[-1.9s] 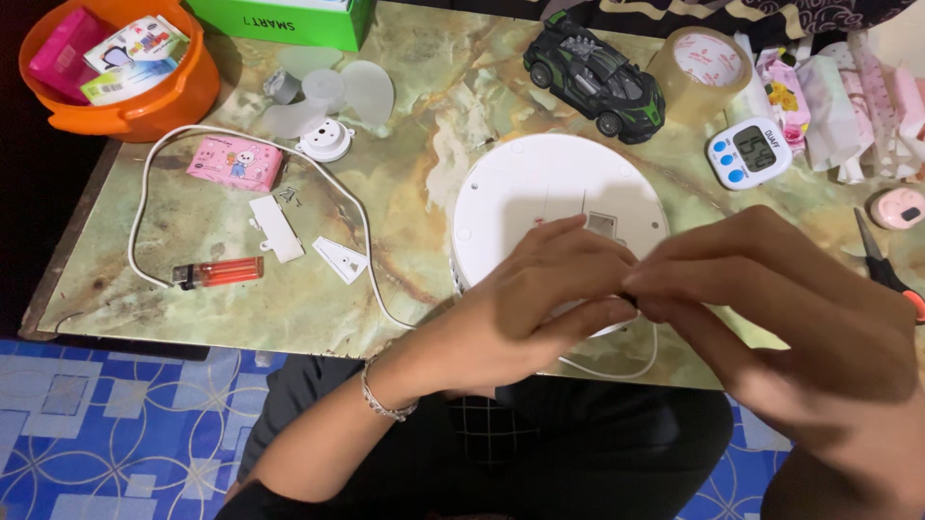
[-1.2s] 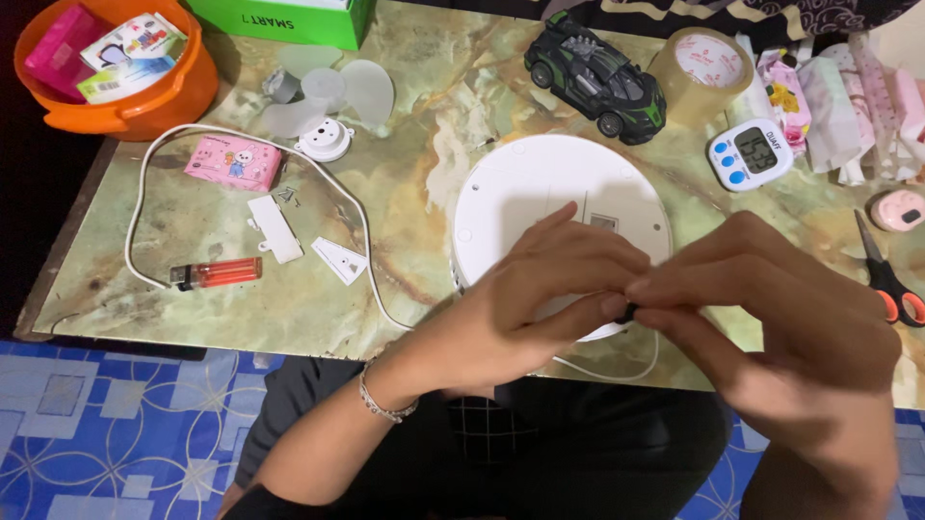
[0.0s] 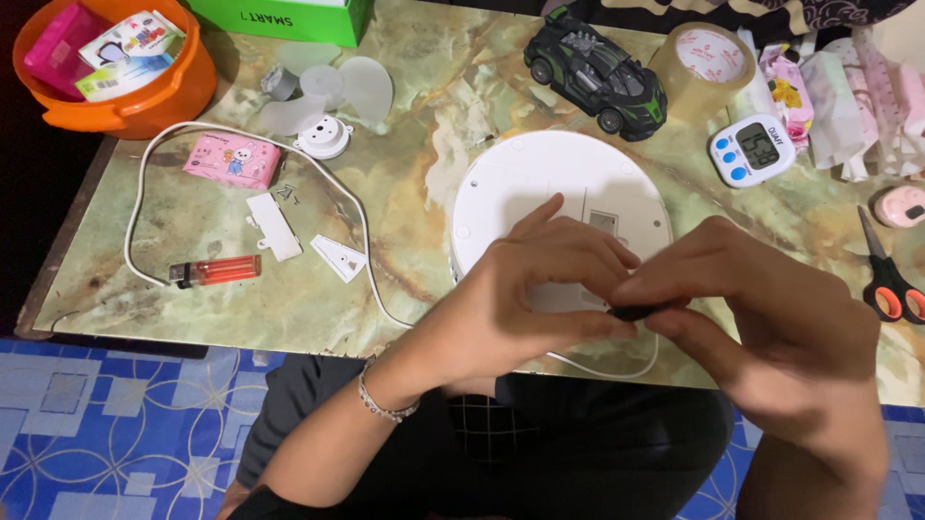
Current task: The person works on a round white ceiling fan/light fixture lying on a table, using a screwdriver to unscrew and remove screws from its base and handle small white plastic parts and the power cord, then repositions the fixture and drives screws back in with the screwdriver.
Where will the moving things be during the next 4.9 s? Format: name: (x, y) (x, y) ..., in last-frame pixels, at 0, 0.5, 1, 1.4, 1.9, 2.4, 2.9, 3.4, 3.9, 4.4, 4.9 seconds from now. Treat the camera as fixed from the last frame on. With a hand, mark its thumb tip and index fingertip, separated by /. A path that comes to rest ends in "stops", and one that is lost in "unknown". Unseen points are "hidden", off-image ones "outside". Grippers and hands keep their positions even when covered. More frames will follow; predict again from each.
black-handled screwdriver: (630, 311) (654, 296) (655, 302) (648, 302) (649, 284) (653, 306) (668, 300) (652, 301) (647, 307) hidden hidden
left hand: (619, 342)/(623, 307) (632, 338)/(619, 302) (621, 339)/(623, 308) (615, 334)/(607, 304) (619, 332)/(604, 306) (614, 337)/(611, 306) (610, 336)/(613, 311) (621, 345)/(611, 303) (611, 341)/(618, 301) (502, 224)/(492, 137) (503, 219)/(495, 144)
right hand: (652, 318)/(649, 271) (625, 297)/(677, 270) (635, 313)/(657, 275) (612, 305)/(659, 278) (627, 301)/(641, 269) (609, 309)/(660, 266) (656, 325)/(645, 303) (623, 296)/(644, 279) (672, 362)/(621, 296) (669, 384)/(608, 330) (665, 375)/(639, 313)

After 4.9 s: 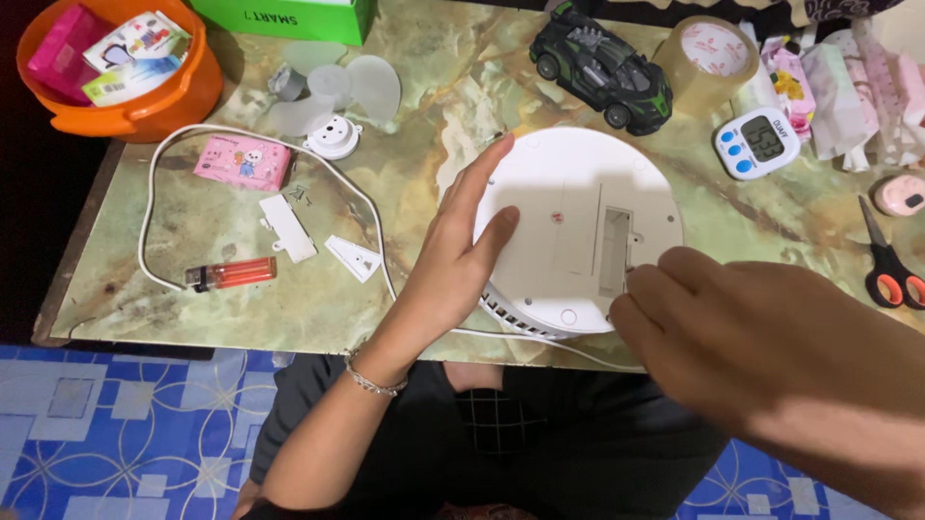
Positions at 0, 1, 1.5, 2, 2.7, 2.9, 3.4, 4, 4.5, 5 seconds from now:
right hand: (684, 367)/(656, 305) (689, 358)/(651, 303) (683, 360)/(628, 298) (668, 356)/(625, 303) (637, 355)/(629, 303) (629, 322)/(634, 289) (701, 338)/(662, 281) (695, 351)/(636, 299) (654, 366)/(628, 317) (649, 339)/(672, 289)

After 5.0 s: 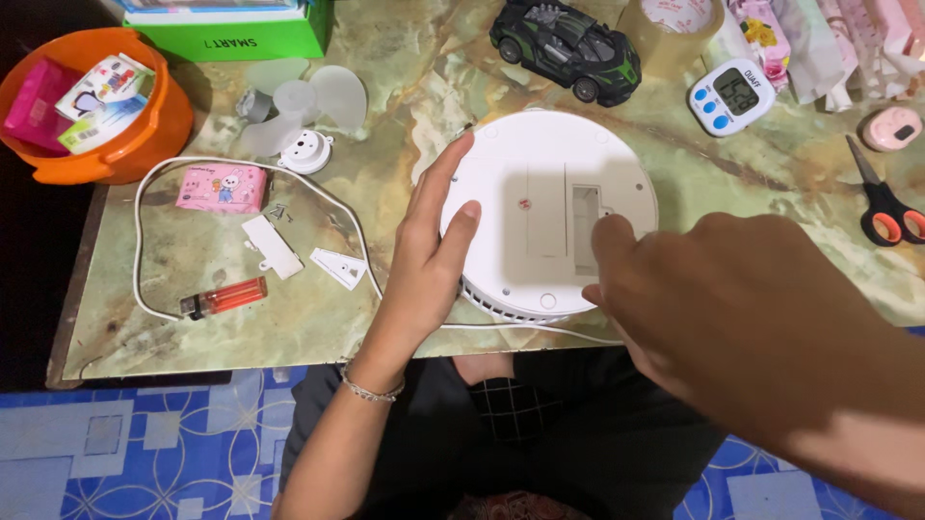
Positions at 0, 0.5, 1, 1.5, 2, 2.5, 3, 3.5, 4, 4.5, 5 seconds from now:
black-handled screwdriver: hidden hidden hidden hidden hidden hidden hidden (626, 288) (674, 226) (714, 172) (750, 126)
left hand: (475, 208)/(467, 139) (473, 212)/(468, 142) (474, 213)/(467, 144) (474, 214)/(468, 142) (474, 208)/(466, 138) (475, 212)/(467, 142) (475, 213)/(469, 142) (474, 214)/(467, 143) (475, 214)/(467, 143) (482, 213)/(472, 143) (370, 204)/(357, 164)
right hand: (632, 316)/(651, 262) (681, 307)/(614, 263) (681, 322)/(610, 290) (655, 339)/(616, 299) (648, 331)/(636, 287) (647, 328)/(614, 269) (687, 315)/(611, 276) (659, 320)/(592, 305) (651, 343)/(616, 297) (603, 309)/(635, 284) (707, 127)/(709, 125)

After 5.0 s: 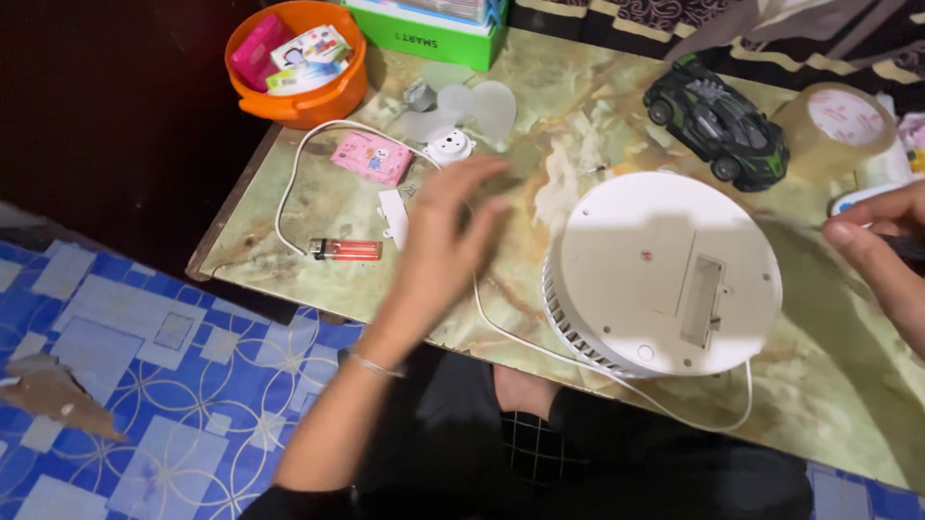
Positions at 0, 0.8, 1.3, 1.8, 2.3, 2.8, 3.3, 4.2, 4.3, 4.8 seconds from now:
black-handled screwdriver: (896, 246) (835, 219) (822, 215) (834, 221) (810, 220) (815, 219) (826, 225) outside outside (885, 247)
left hand: (502, 203)/(503, 165) (409, 208)/(414, 199) (428, 204)/(434, 190) (428, 202)/(429, 190) (446, 201)/(448, 183) (742, 266)/(734, 257) (776, 281)/(772, 270) (754, 289)/(775, 255) (753, 295)/(781, 254) (763, 301)/(787, 254)
right hand: (846, 233)/(848, 232) (835, 224)/(827, 225) (821, 216)/(835, 211) (823, 222)/(831, 221) (803, 215)/(815, 215) (808, 215)/(819, 207) (809, 218)/(819, 207) (922, 214)/outside outside (853, 249)/outside

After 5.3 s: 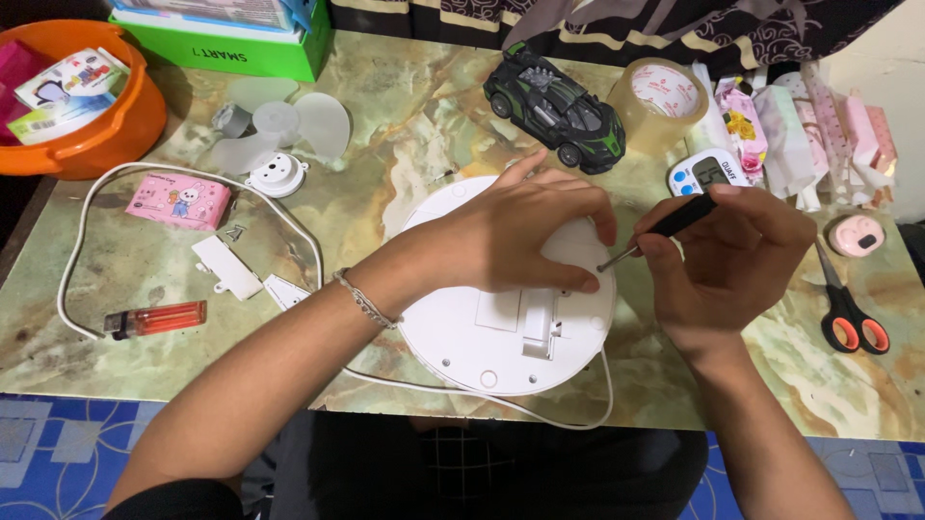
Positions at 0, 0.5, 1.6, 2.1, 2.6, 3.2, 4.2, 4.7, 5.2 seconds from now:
black-handled screwdriver: (666, 227) (653, 240) (647, 231) (654, 231) (661, 228) (651, 237) (657, 236) (645, 242) (638, 250)
left hand: (591, 292)/(602, 243) (593, 295)/(604, 244) (590, 293)/(604, 245) (618, 279)/(628, 237) (637, 267)/(639, 240) (637, 272)/(638, 230) (615, 260)/(633, 239) (616, 275)/(637, 241) (581, 309)/(580, 206)
right hand: (643, 233)/(724, 203) (637, 253)/(689, 198) (668, 225)/(670, 185) (638, 204)/(707, 239) (629, 238)/(671, 214) (636, 218)/(700, 220) (630, 234)/(699, 232) (687, 261)/(655, 222) (664, 281)/(626, 243)

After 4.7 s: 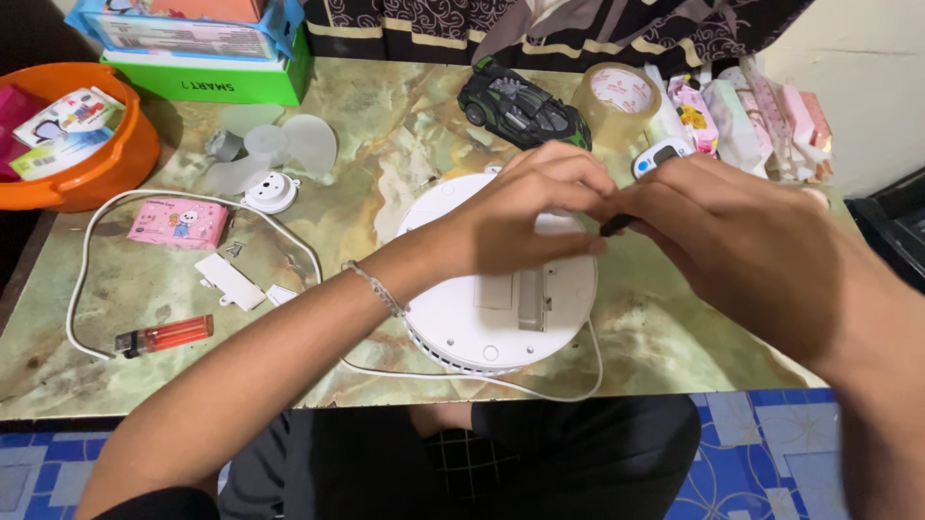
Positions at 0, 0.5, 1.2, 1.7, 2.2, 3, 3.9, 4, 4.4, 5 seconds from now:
round white fan housing: (497, 273) (496, 274) (491, 277) (489, 289) (487, 293) stops
black-handled screwdriver: (616, 224) (611, 232) (604, 242) (607, 271) (592, 299) (597, 302) (588, 301) (590, 302) (587, 303) (613, 287)
small metal screw: hidden hidden (579, 255) (584, 281) (580, 303) stops
left hand: (593, 258)/(609, 226) (565, 291)/(556, 199) (564, 292)/(558, 201) (548, 331)/(573, 236) (540, 336)/(575, 240) (540, 338)/(572, 243) stops
right hand: (654, 237)/(622, 205) (637, 260)/(599, 227) (619, 254)/(643, 223) (669, 277)/(617, 248) (658, 314)/(614, 288) (658, 328)/(623, 288) (662, 306)/(605, 280) (659, 305)/(599, 280) (661, 317)/(609, 280) (601, 317)/(629, 282)

